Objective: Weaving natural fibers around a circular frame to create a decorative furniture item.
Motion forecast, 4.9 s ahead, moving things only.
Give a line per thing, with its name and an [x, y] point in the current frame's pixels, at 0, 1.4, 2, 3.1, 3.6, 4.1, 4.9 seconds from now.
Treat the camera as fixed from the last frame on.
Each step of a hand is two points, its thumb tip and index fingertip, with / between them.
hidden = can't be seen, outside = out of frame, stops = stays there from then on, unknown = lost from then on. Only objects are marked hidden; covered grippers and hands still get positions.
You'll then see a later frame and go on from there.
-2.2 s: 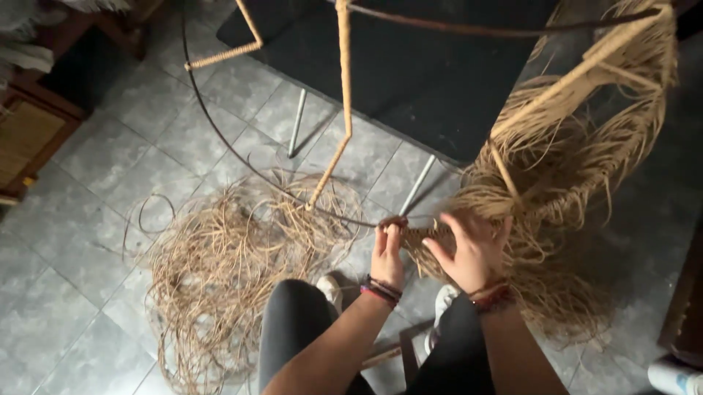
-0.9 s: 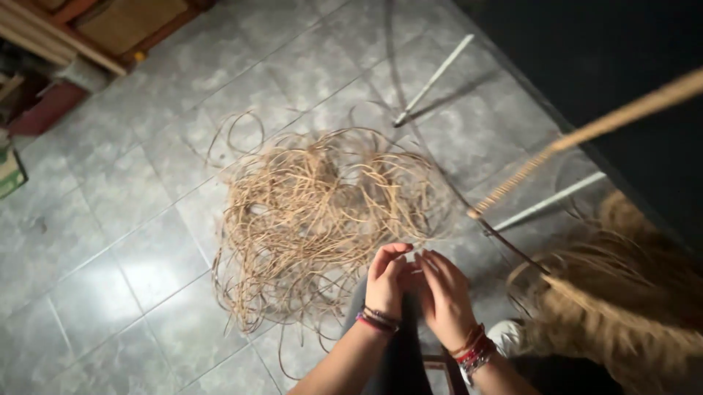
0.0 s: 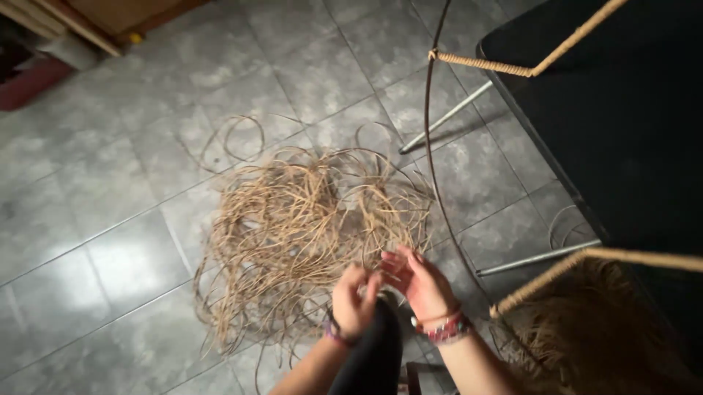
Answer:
long tan fiber strand: hidden [334, 364] [440, 377] outside outside outside outside
left hand: [376, 275]/[378, 282] outside outside outside outside outside outside
right hand: [411, 257]/[397, 250] outside outside outside outside outside outside

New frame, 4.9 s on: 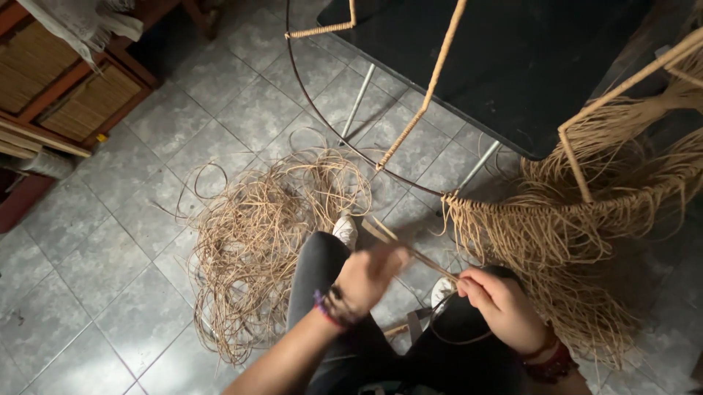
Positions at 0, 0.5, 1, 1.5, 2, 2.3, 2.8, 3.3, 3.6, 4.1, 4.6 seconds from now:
long tan fiber strand: [434, 267] [426, 271] [366, 301] [373, 267] [406, 275] [413, 270] [429, 283] [409, 254] [408, 228] [362, 170] [398, 214]
left hand: [405, 256]/[401, 270] [391, 265]/[379, 276] [441, 314]/[445, 271] [437, 312]/[436, 246] [417, 306]/[411, 241] [387, 279]/[386, 276] [427, 291]/[417, 286] [391, 255]/[382, 254] [400, 237]/[402, 210] [415, 220]/[413, 186] [423, 256]/[421, 253]
right hand: [464, 284]/[462, 296] [474, 294]/[474, 297] [445, 303]/[449, 309] [455, 299]/[453, 292] [446, 293]/[450, 292] [464, 288]/[467, 286] [442, 290]/[448, 294] [443, 271]/[451, 274] [443, 241]/[440, 239] [425, 193]/[429, 192] [434, 245]/[423, 234]

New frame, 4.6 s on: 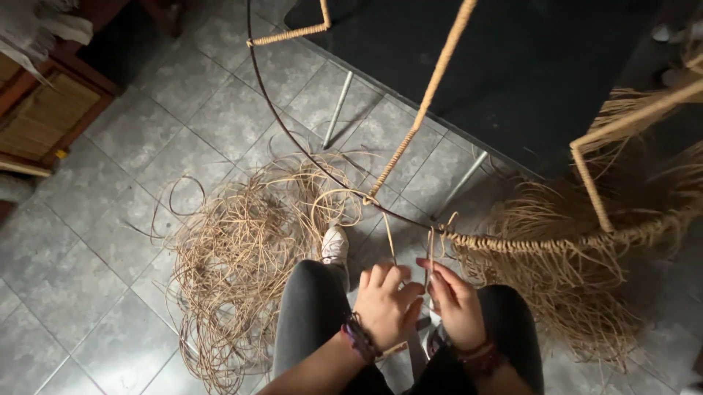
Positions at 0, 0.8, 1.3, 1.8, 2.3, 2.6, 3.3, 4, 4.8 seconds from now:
long tan fiber strand: [391, 244] [424, 255] [401, 262] [411, 284] [413, 291] [423, 285] [426, 292] [417, 280] [429, 248]
left hand: [422, 296]/[419, 290] [422, 257]/[416, 245] [412, 280]/[416, 302] [433, 312]/[448, 320] [426, 343]/[430, 349] [432, 341]/[432, 343] [427, 303]/[430, 303] [394, 256]/[391, 228] [453, 217]/[445, 219]
right hand: [433, 277]/[420, 264] [436, 263]/[429, 261] [425, 263]/[427, 261] [431, 258]/[429, 255] [433, 257]/[432, 256] [436, 256]/[434, 255] [436, 258]/[436, 259] [441, 259]/[442, 267] [455, 254]/[451, 252]

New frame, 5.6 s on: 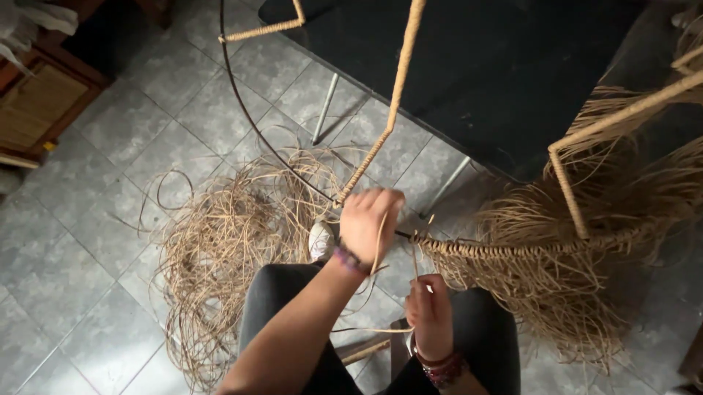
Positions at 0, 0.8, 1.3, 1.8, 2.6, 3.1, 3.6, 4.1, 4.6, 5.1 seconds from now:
circular metal frame with wrapped spokes and fiber fringe: [390, 128] [391, 130] [394, 130] [395, 129] [392, 125] [377, 138] stops
long tan fiber strand: [415, 263] [415, 244] [419, 249] [424, 248] [399, 234] hidden hidden hidden hidden hidden
long tan fiber strand: hidden hidden hidden hidden hidden hidden hidden [334, 211] [276, 212] [286, 285]
left hand: [401, 203]/[401, 202] [402, 250]/[407, 267] [400, 277]/[399, 245] [455, 259]/[454, 256] [425, 241]/[422, 221] [399, 273]/[387, 255] [291, 233]/[289, 228] [335, 219]/[331, 219] [268, 270]/[271, 261] [164, 261]/[166, 265]
right hand: [416, 283]/[413, 291] [423, 243]/[421, 231] [419, 243]/[426, 240] [482, 285]/[434, 283] [535, 308]/[530, 316] [423, 311]/[416, 304] [314, 241]/[312, 229] [334, 227]/[333, 222] [289, 222]/[281, 225] [364, 292]/[369, 312]

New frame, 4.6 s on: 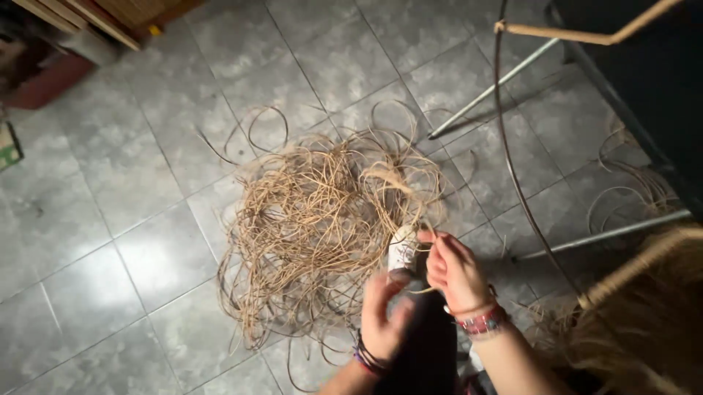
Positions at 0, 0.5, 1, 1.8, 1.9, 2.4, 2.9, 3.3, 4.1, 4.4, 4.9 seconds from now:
long tan fiber strand: [426, 225] [446, 338] [453, 351] [431, 336] [440, 344] [435, 321] [460, 353] [512, 372] [700, 320] [519, 382] outside
left hand: [406, 295]/[401, 277] [314, 251]/[317, 257] [431, 325]/[460, 324] [393, 268]/[399, 272] [400, 279]/[415, 285] [388, 282]/[408, 295] [454, 372]/[462, 353] outside outside outside/[593, 394] outside
right hand: [435, 242]/[420, 239] [528, 381]/outside [474, 377]/[472, 368] [471, 391]/outside [467, 381]/[470, 386] [466, 350]/[471, 379] [502, 357]/[486, 373] [533, 374]/[495, 365] outside outside outside

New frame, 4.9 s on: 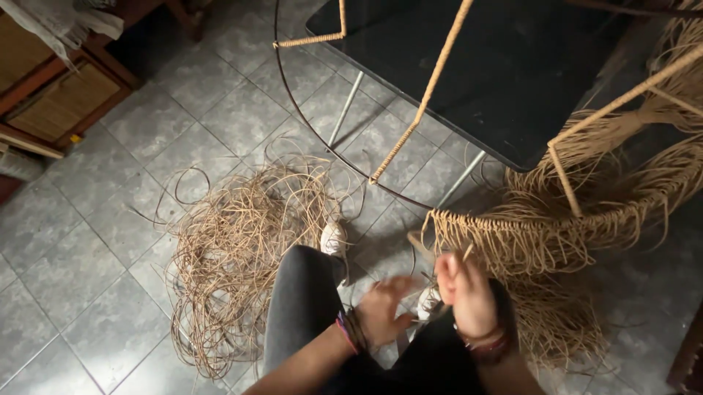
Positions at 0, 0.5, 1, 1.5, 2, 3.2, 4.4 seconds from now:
long tan fiber strand: [428, 258] [431, 287] [438, 309] [438, 328] [414, 268] [398, 251] [406, 269]
left hand: [414, 308]/[417, 288] [422, 309]/[421, 308] [432, 265]/[451, 258] [428, 262]/[447, 276] [367, 230]/[316, 184] [327, 259]/[332, 252] [381, 272]/[386, 269]
right hand: [454, 260]/[436, 269] [457, 254]/[426, 250] [434, 274]/[427, 295] [431, 293]/[409, 296] [460, 287]/[462, 296] [497, 284]/[495, 282] [450, 285]/[460, 293]

